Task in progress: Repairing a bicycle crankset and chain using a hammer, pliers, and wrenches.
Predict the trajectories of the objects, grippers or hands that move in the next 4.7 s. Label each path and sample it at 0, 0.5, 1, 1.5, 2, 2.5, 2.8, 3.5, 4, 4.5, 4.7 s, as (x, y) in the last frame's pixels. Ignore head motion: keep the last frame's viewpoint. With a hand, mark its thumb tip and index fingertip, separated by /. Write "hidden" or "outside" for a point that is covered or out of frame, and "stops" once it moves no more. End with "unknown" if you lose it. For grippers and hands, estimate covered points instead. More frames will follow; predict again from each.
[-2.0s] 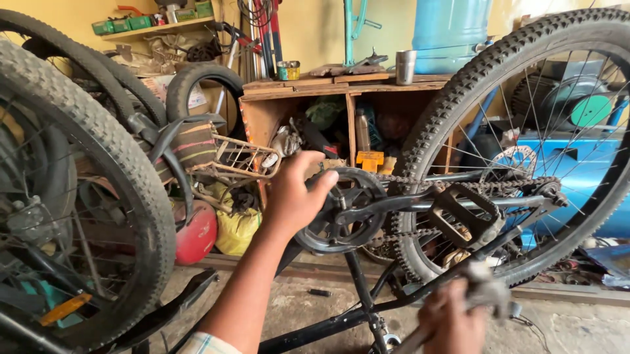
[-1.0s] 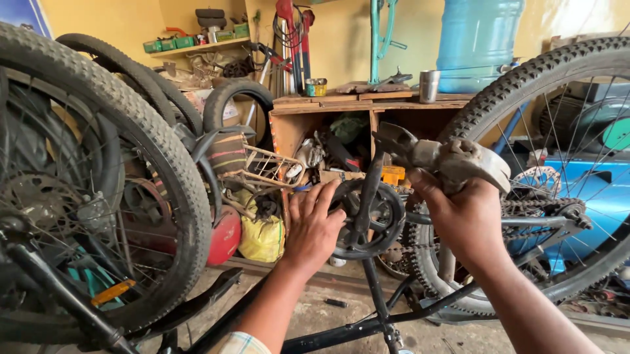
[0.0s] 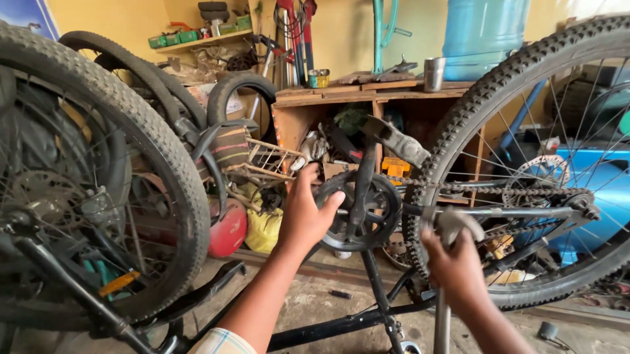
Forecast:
steel claw hammer: (448, 265) (333, 277) (288, 290) (323, 246) (286, 288) (336, 300) (378, 314) (436, 270) (460, 245) (511, 236) (436, 251)
black crankset with pedal: (357, 210) (357, 210) (356, 210) (359, 210) (356, 214) (356, 212) (345, 214) (352, 216) (354, 214) stops
bicycle chain: (477, 188) (477, 188) (477, 188) (477, 188) (477, 188) (469, 191) (465, 188) (495, 196) stops
left hand: (340, 197)/(320, 168) (358, 179)/(335, 122) (392, 155)/(382, 122) (389, 160)/(377, 125) (390, 162)/(375, 126) (352, 188)/(347, 171) (304, 234)/(301, 240) (354, 226)/(340, 223) (355, 222)/(346, 219) (356, 223)/(349, 221) (358, 224)/(351, 222)
right hand: (423, 234)/(433, 234) (329, 298)/(336, 270) (297, 290)/(304, 262) (315, 271)/(321, 255) (290, 298)/(288, 280) (340, 320)/(343, 296) (367, 329)/(379, 312) (429, 268)/(432, 251) (465, 235)/(458, 232) (502, 226)/(488, 234) (442, 252)/(437, 237)

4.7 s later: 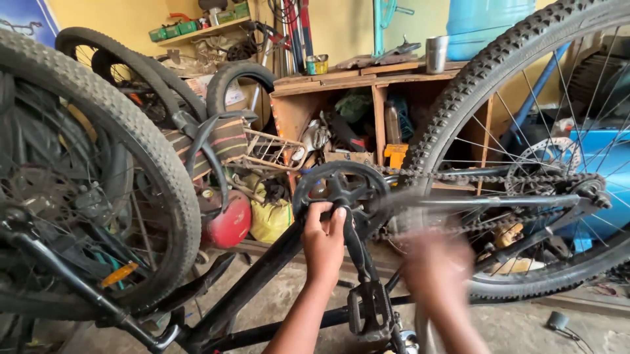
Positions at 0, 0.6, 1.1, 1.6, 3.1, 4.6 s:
steel claw hammer: (418, 236) (426, 233) (446, 222) (517, 233) (540, 200) (462, 200)
left hand: (341, 209)/(335, 208) (341, 208)/(335, 208) (336, 209)/(331, 206) (336, 208)/(331, 207) (338, 209)/(308, 168) (337, 211)/(307, 176)
right hand: (424, 237)/(421, 222) (430, 224)/(421, 225) (433, 218)/(421, 226) (524, 198)/(507, 204) (477, 259)/(471, 242) (475, 217)/(460, 229)

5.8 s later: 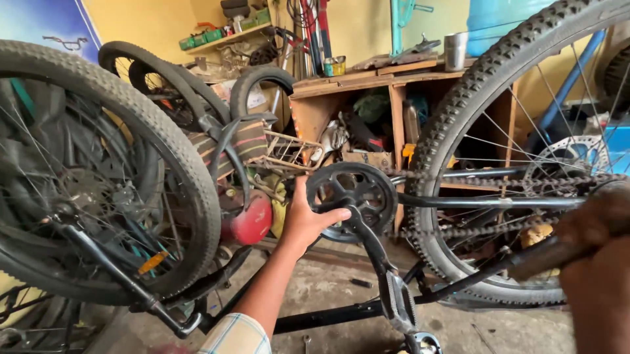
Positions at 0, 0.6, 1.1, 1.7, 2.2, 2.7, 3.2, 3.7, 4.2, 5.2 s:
steel claw hammer: (556, 251) (458, 209) (440, 148) (433, 159) (390, 203) (381, 202) (379, 182) (323, 200) (389, 174) (361, 211)
black crankset with pedal: (351, 203) (350, 207) (350, 207) (350, 207) (350, 207) (350, 207) (344, 178) (352, 187) stops
left hand: (346, 213)/(320, 176) (317, 197)/(304, 183) (321, 150)/(331, 160) (322, 147)/(333, 161) (343, 152)/(330, 165) (339, 152)/(338, 163) (321, 150)/(326, 137) (322, 163)/(336, 149) stops
right hand: (541, 223)/(517, 233) (434, 220)/(441, 231) (416, 159)/(421, 165) (414, 163)/(413, 172) (381, 191)/(385, 197) (372, 191)/(378, 201) (368, 179)/(386, 184) (313, 196)/(325, 201) (369, 170)/(386, 176) (371, 181)/(381, 196)

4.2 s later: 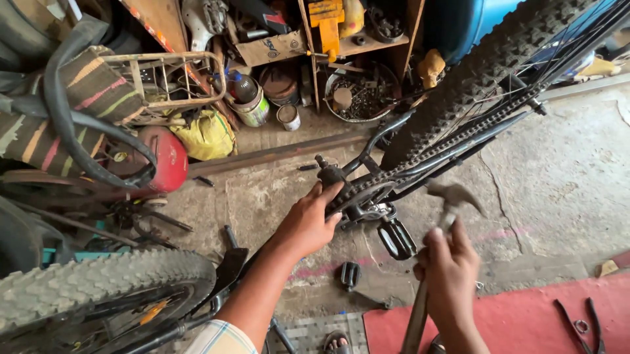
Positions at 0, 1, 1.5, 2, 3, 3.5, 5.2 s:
steel claw hammer: (441, 231) (419, 270) (417, 267) (415, 267) (430, 255) (428, 254) (426, 238)
black crankset with pedal: (362, 201) (362, 199) (364, 202) (364, 201) (360, 202) (361, 215) outside
bicycle chain: (443, 146) (443, 146) (443, 146) (443, 146) (443, 146) (443, 146) (494, 284)
left hand: (338, 217)/(339, 182) (334, 216)/(339, 181) (339, 219)/(344, 185) (340, 219)/(344, 184) (336, 224)/(341, 186) (351, 237)/(331, 192) (367, 344)/outside
right hand: (420, 235)/(425, 216) (411, 225)/(415, 223) (396, 266)/(405, 250) (404, 265)/(406, 255) (421, 256)/(436, 239) (423, 268)/(424, 253) (419, 252)/(423, 236)

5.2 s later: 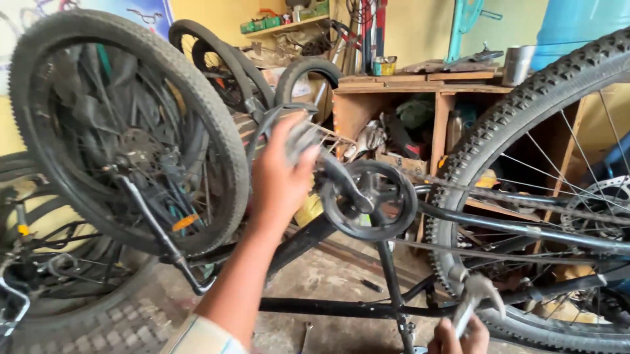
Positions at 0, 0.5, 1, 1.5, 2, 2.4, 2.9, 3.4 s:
steel claw hammer: (467, 310) (430, 222) (404, 234) (449, 221) (383, 235) (431, 236) (416, 233) (402, 229)
black crankset with pedal: (368, 201) (359, 196) (362, 195) (371, 194) (364, 194) (360, 192) (363, 187) (364, 189)
bicycle chain: (502, 197) (500, 197) (474, 179) stops
left hand: (313, 148)/(301, 115) (338, 308)/(333, 267) (373, 246)/(372, 254) (375, 244)/(368, 250) (377, 245)/(372, 256) (375, 244)/(369, 251) (376, 240)/(371, 247) (377, 241)/(371, 246)
right hand: (446, 322)/(463, 311) (434, 224)/(435, 214) (416, 258)/(414, 238) (470, 265)/(452, 255) (386, 253)/(376, 246) (417, 247)/(418, 249) (540, 321)/(524, 319) (406, 246)/(389, 253)

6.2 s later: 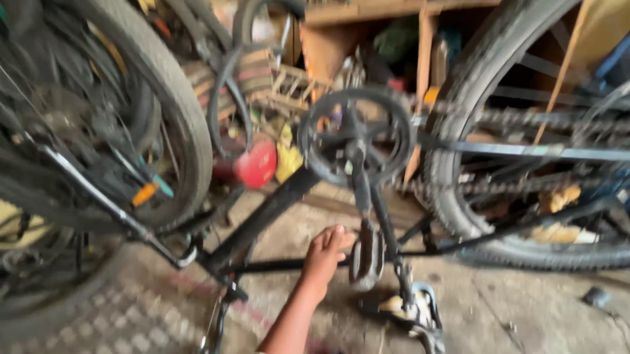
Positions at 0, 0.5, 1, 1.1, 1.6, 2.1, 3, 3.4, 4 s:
left hand: (338, 232)/(347, 233) (351, 324)/(355, 326) (384, 335)/(382, 332) (381, 332)/(379, 330) (360, 329)/(358, 328) (353, 327)/(352, 328) (339, 301)/(344, 305) (343, 305)/(349, 307) (343, 298)/(347, 301)

